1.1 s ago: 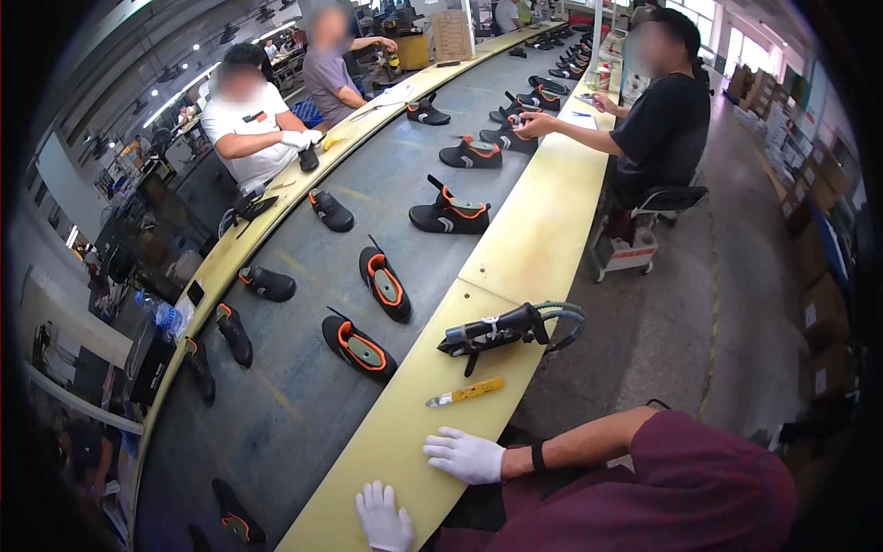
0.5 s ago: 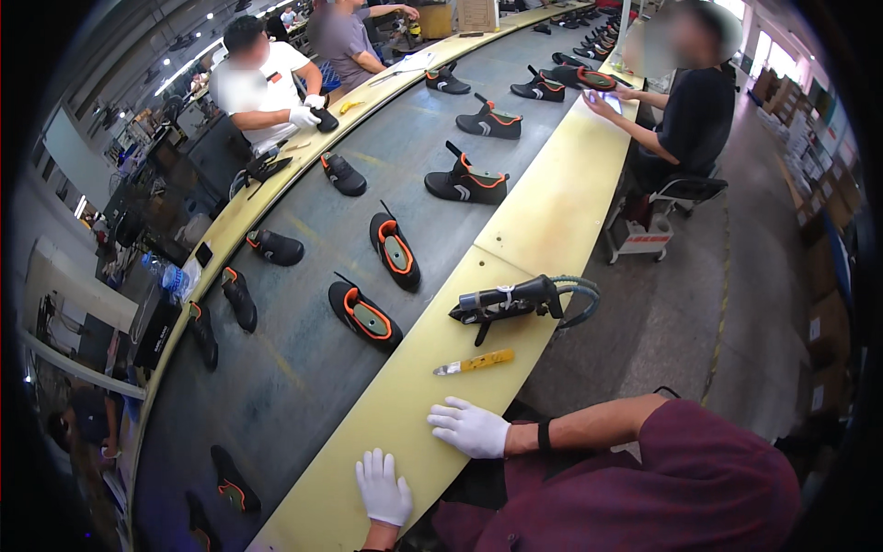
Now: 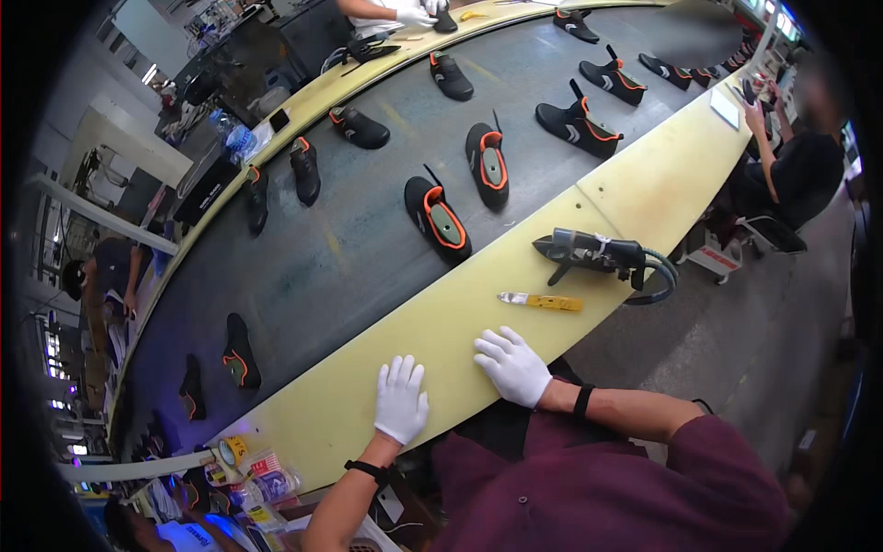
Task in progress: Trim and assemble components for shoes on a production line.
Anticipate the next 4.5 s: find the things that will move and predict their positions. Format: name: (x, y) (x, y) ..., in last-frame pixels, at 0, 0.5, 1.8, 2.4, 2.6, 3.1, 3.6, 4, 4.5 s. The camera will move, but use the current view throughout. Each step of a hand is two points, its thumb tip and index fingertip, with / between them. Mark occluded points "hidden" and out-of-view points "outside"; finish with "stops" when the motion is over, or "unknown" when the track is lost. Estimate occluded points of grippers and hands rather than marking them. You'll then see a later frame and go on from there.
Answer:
black shoe with orange trim: (437, 219) (437, 219) (430, 216) (404, 245) (439, 320) (478, 348) (486, 356) (499, 353) (498, 361)
yellow-handled knife: (541, 301) (541, 301) (541, 301) (541, 301) (541, 301) (541, 301) (541, 301) (560, 301) (491, 337)
left hand: (430, 393)/(426, 363) (430, 391)/(426, 361) (472, 235)/(429, 245) (402, 282)/(413, 267) (421, 369)/(413, 336) (434, 388)/(417, 349) (450, 387)/(410, 357) stops
right hand: (496, 369)/(488, 358) (500, 366)/(490, 353) (498, 369)/(489, 355) (499, 368)/(492, 357) (509, 366)/(499, 358) (494, 361)/(474, 348) (490, 343)/(477, 336) (570, 311)/(567, 300) (512, 329)/(495, 326)

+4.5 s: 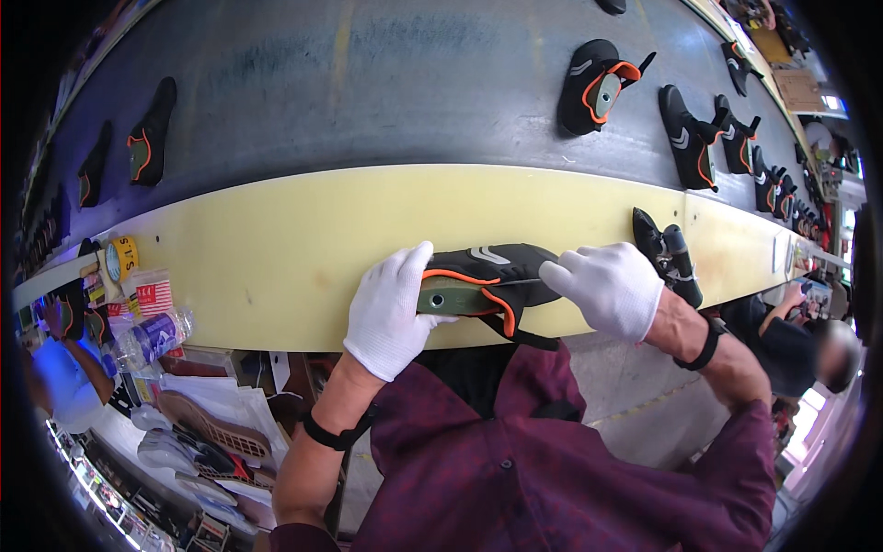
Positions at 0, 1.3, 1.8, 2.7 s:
black shoe with orange trim: (486, 282) (509, 310) (507, 324) (480, 312)
yellow-handled knife: (544, 280) (596, 292) stops
left hand: (444, 313)/(426, 245) (451, 252)/(432, 240) (449, 243)/(447, 240) (516, 306)/(505, 322)
right hand: (576, 289)/(563, 276) (556, 297)/(543, 282) (528, 293)/(493, 276) (503, 298)/(482, 284)

